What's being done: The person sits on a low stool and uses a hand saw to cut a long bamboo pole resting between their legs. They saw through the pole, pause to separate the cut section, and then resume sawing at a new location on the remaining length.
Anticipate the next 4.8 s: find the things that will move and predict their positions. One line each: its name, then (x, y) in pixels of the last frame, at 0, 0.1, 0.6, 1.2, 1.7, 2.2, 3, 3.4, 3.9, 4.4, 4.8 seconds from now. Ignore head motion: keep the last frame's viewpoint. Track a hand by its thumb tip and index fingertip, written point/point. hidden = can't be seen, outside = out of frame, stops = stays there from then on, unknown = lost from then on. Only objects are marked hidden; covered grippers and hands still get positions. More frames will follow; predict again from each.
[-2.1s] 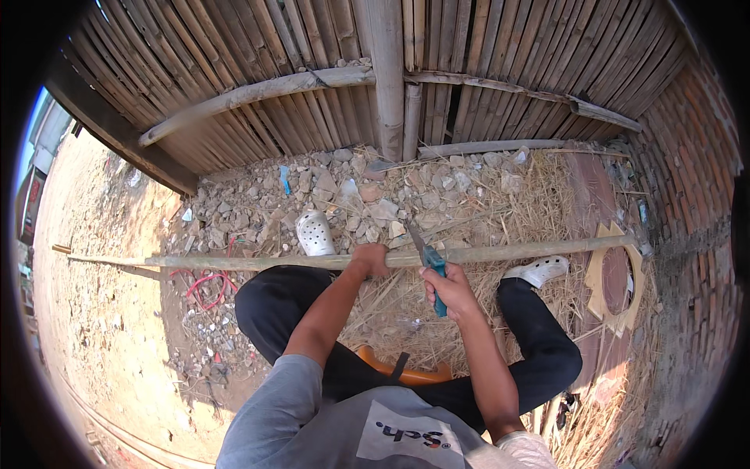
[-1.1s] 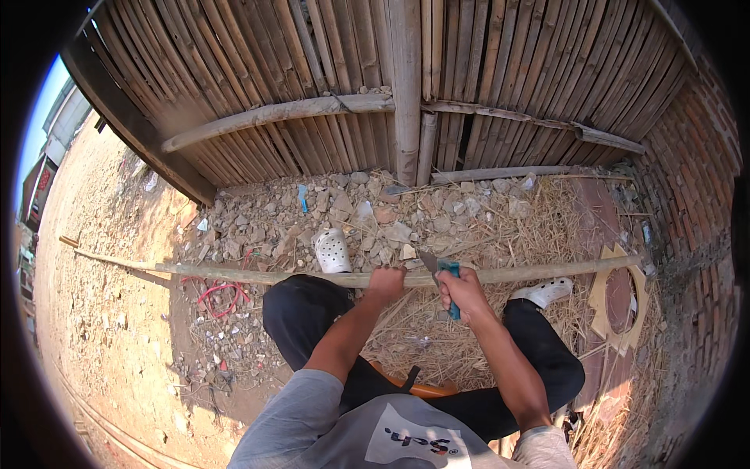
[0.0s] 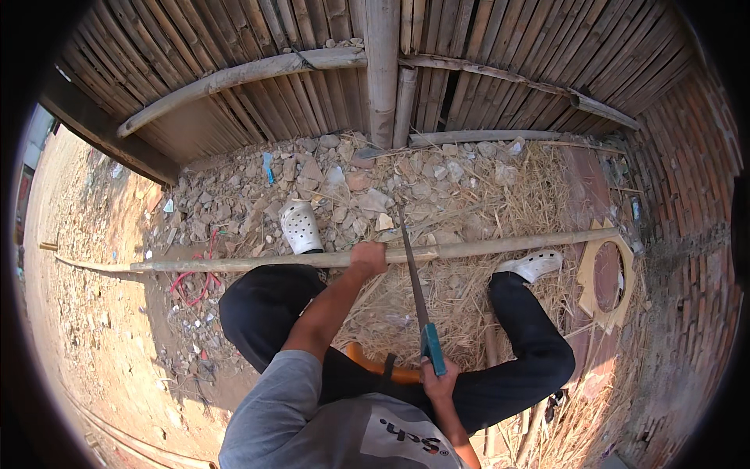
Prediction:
hand saw with teal handle: (420, 300) (421, 298) (432, 308) (431, 314) (426, 286) (422, 281) (424, 300) (423, 297) (421, 282) (420, 249) (424, 257)
right hand: (423, 360)/(424, 363) (422, 360)/(423, 364) (435, 370)/(435, 374) (434, 370)/(435, 376) (422, 335)/(422, 339) (419, 326)/(423, 333) (423, 344)/(423, 349) (416, 345)/(418, 349) (416, 325)/(417, 331) (420, 292)/(419, 300) (421, 306)/(422, 314)

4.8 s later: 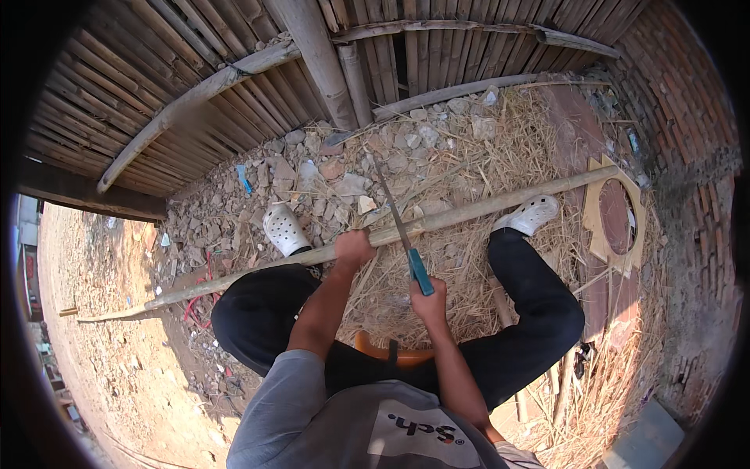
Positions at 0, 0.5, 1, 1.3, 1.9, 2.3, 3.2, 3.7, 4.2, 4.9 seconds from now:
hand saw with teal handle: (403, 233) (398, 230) (401, 244) (400, 251) (411, 285) (413, 282) (418, 290) (414, 280) (409, 252) (417, 290)
right hand: (411, 285)/(414, 292) (401, 278)/(405, 285) (408, 299)/(411, 308) (405, 302)/(410, 307) (415, 329)/(419, 336) (419, 338)/(421, 343) (429, 348)/(434, 357) (423, 333)/(428, 343) (417, 304)/(422, 313) (425, 347)/(426, 352)

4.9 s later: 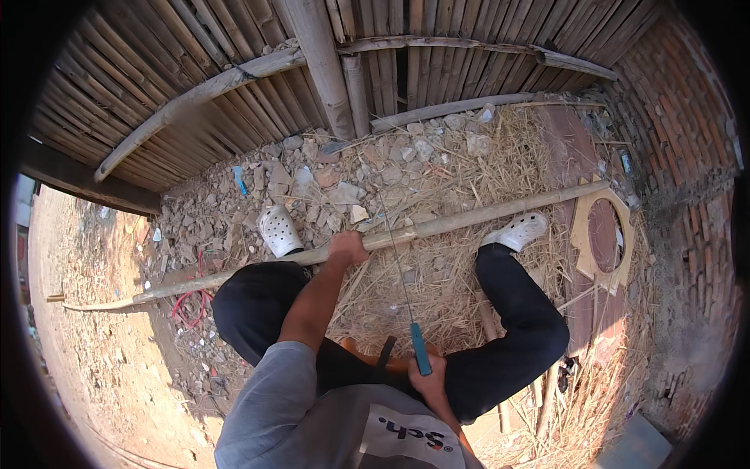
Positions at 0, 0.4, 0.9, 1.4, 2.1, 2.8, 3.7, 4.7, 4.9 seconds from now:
hand saw with teal handle: (408, 301) (408, 291) (406, 305) (418, 316) (405, 305) (391, 244) (394, 250) (407, 295) (411, 317)
right hand: (412, 357)/(413, 362) (414, 345)/(416, 352) (407, 359)/(411, 367) (425, 371)/(429, 381) (410, 363)/(414, 370) (397, 303)/(399, 311) (394, 296)/(399, 305) (410, 344)/(414, 352) (412, 375)/(418, 381)

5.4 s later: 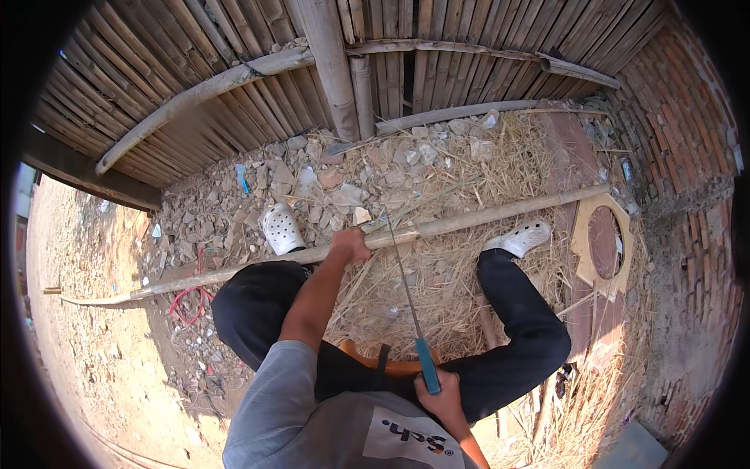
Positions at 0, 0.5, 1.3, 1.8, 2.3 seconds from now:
hand saw with teal handle: (414, 314) (414, 295) (408, 299) (414, 317) (401, 302)
right hand: (420, 375)/(427, 383) (419, 350)/(423, 357) (411, 346)/(417, 356) (418, 369)/(422, 374) (404, 365)/(409, 370)

